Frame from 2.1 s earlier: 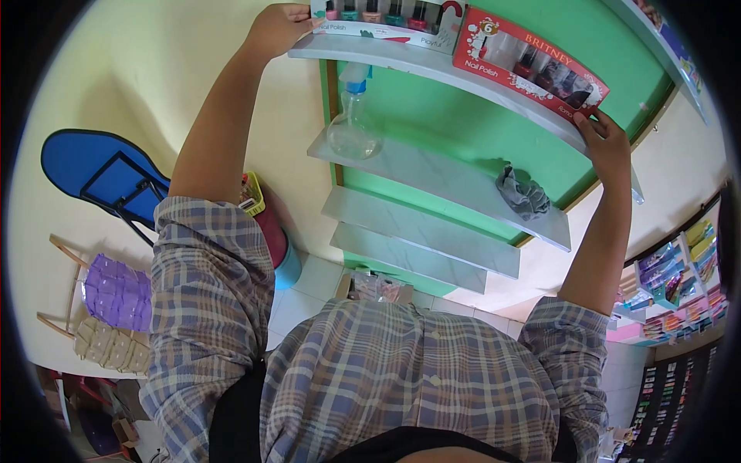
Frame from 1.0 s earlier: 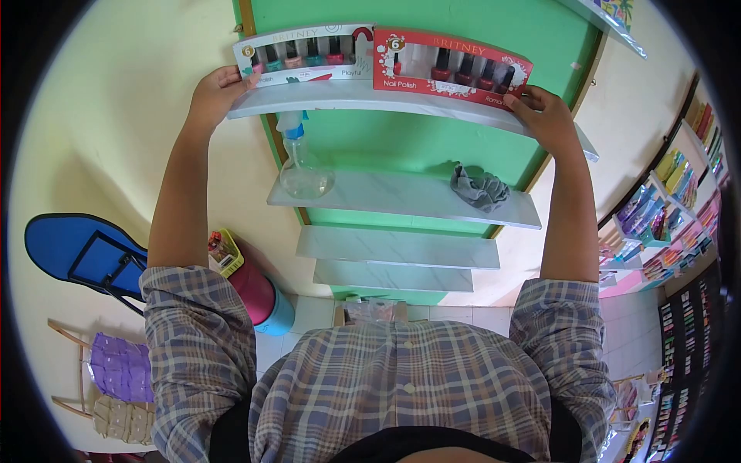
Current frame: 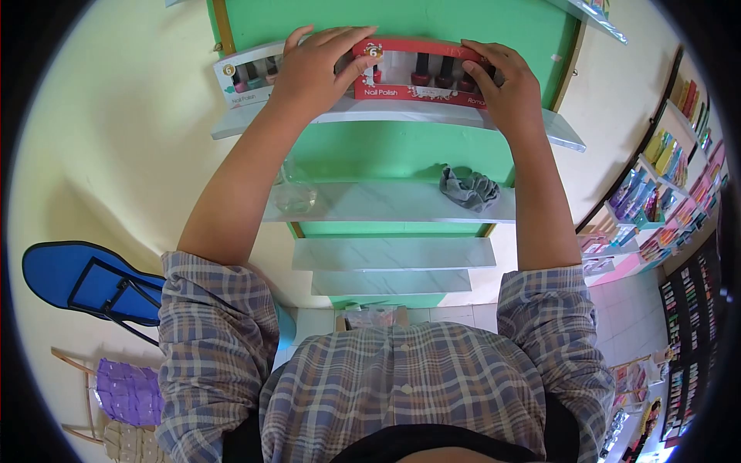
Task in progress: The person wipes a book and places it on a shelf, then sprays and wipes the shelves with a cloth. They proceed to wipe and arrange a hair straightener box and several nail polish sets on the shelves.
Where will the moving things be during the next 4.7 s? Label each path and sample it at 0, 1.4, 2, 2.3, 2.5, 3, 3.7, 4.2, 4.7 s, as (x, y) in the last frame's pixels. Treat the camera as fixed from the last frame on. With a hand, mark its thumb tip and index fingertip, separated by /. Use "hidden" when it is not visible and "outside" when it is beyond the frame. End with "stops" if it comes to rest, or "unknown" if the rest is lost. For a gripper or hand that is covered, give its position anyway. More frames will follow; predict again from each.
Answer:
red Romance nail polish set: (423, 72) (578, 154) stops
beige Classy nail polish set: hidden (433, 352) (433, 352) (433, 352) (433, 352) (433, 354) (491, 344) (517, 335) (492, 313)
left hand: (372, 63)/(371, 30) (377, 277)/(374, 242) (435, 373)/(436, 356) (433, 386)/(428, 373) (424, 375)/(420, 364) (421, 353)/(415, 344) (469, 327)/(468, 321) (471, 320)/(465, 291) (452, 323)/(429, 280)
right hand: (468, 64)/(468, 43) (515, 301)/(513, 304) (487, 372)/(485, 374) (458, 365)/(459, 366) (442, 364)/(450, 367) (439, 364)/(444, 365) (525, 341)/(518, 337) (590, 319)/(571, 299) (561, 301)/(542, 279)

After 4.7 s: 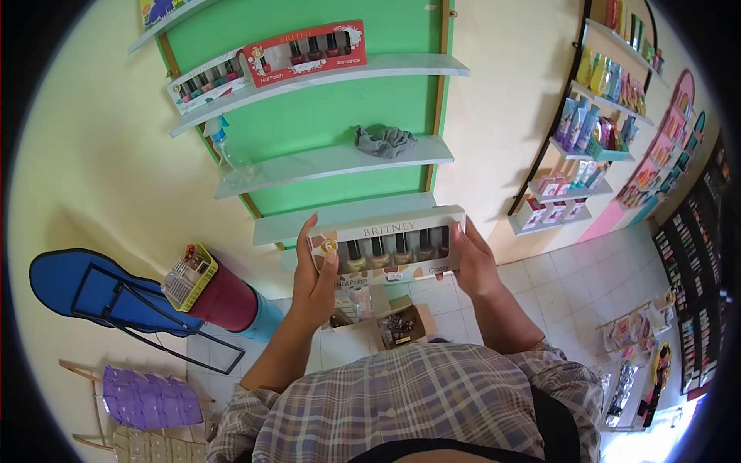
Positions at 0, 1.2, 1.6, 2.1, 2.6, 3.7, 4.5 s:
white Playful nail polish set: (208, 81) (208, 81) (208, 81) hidden hidden hidden (224, 68)
beige Classy nail polish set: (389, 247) (418, 40) (417, 42) (410, 40) (407, 40) (408, 41) (388, 30)
left hand: (333, 253)/(312, 219) (314, 40)/(323, 22) (318, 34)/(322, 21) (367, 18)/(364, 15) (365, 20)/(359, 17) (375, 12)/(360, 17) (237, 55)/(236, 38)
right hand: (459, 223)/(440, 207) (466, 27)/(455, 27) (460, 35)/(463, 31) (449, 34)/(454, 28) (454, 38)/(454, 38) (457, 37)/(456, 39) (385, 22)/(390, 7)

